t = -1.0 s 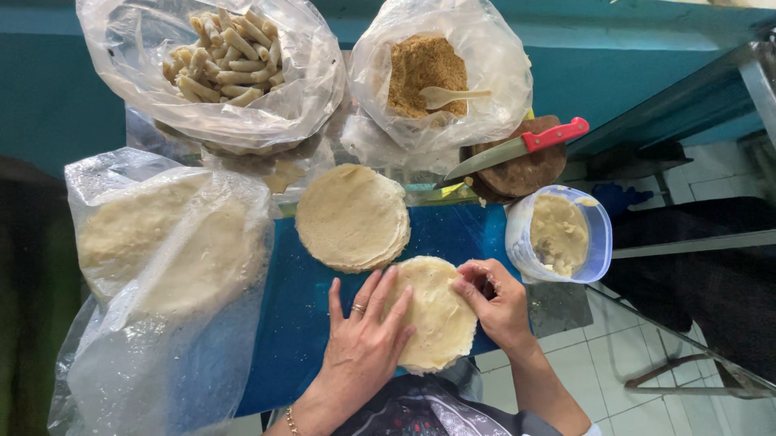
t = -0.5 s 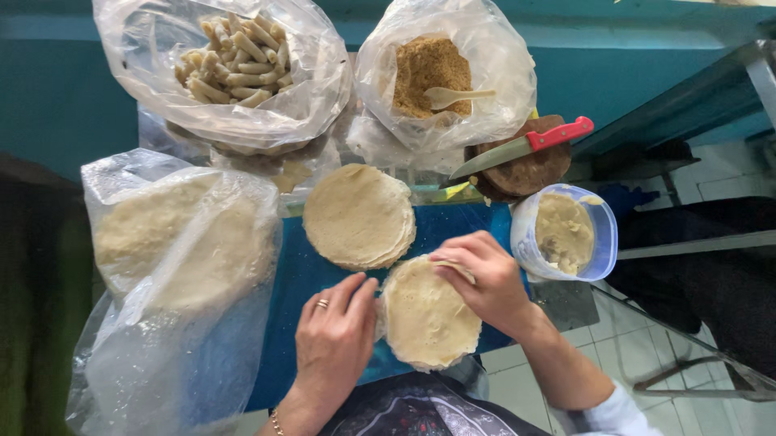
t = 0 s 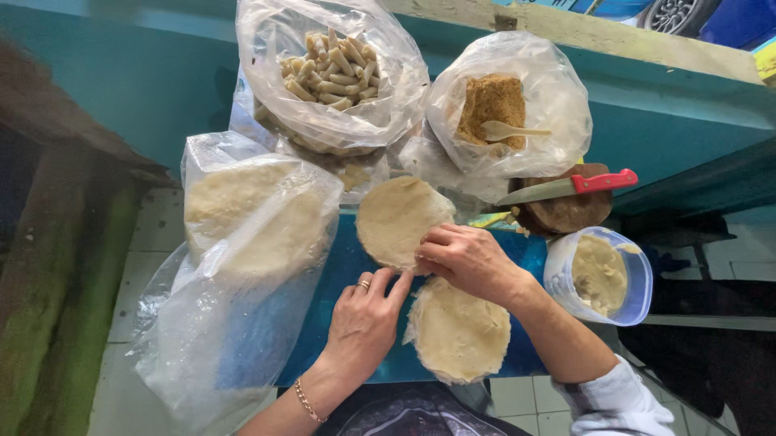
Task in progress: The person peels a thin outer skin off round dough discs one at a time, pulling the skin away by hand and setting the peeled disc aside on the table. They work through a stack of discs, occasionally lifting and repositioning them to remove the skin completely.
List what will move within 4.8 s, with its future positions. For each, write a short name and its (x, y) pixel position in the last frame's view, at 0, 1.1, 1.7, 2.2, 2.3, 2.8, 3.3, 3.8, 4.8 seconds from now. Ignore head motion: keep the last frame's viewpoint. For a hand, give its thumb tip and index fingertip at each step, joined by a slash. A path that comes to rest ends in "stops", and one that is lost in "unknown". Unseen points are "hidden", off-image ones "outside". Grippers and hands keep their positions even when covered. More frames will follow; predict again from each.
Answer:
thin round dough wrapper: (404, 220) (399, 203) (432, 150) (462, 326) (465, 355) (459, 346) (456, 334) (462, 331) (461, 325)
left hand: (386, 305)/(405, 270) (386, 226)/(385, 214) (385, 241)/(384, 176) (425, 328)/(444, 303) (430, 355)/(447, 338) (438, 313)/(430, 313) (430, 319)/(433, 296) (435, 366)/(441, 336) (407, 254)/(403, 249)
right hand: (423, 269)/(423, 255) (408, 223)/(405, 209) (448, 120)/(449, 114) (482, 307)/(477, 296) (487, 350)/(487, 337) (473, 313)/(484, 310) (468, 304)/(484, 293) (468, 286)/(477, 275) (422, 248)/(426, 240)

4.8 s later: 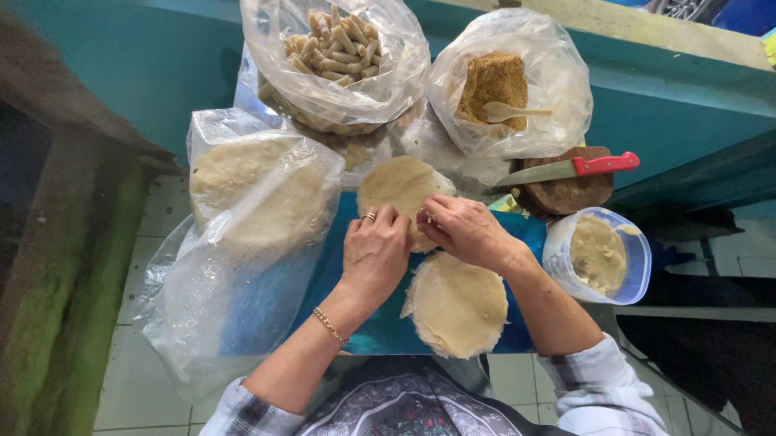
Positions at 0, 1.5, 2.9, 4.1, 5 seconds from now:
yellowish round dough disc: (403, 196) (450, 104) (470, 183) (483, 176) (483, 176)
thin round dough wrapper: hidden (412, 205) (412, 205) (406, 202) (427, 193)
left hand: (406, 234)/(403, 229) (396, 227)/(385, 186) (386, 209)/(380, 198) (396, 191)/(388, 187) (416, 182)/(425, 171)
right hand: (421, 228)/(426, 220) (483, 86)/(494, 81) (489, 155)/(495, 145) (391, 226)/(407, 201) (430, 210)/(437, 195)

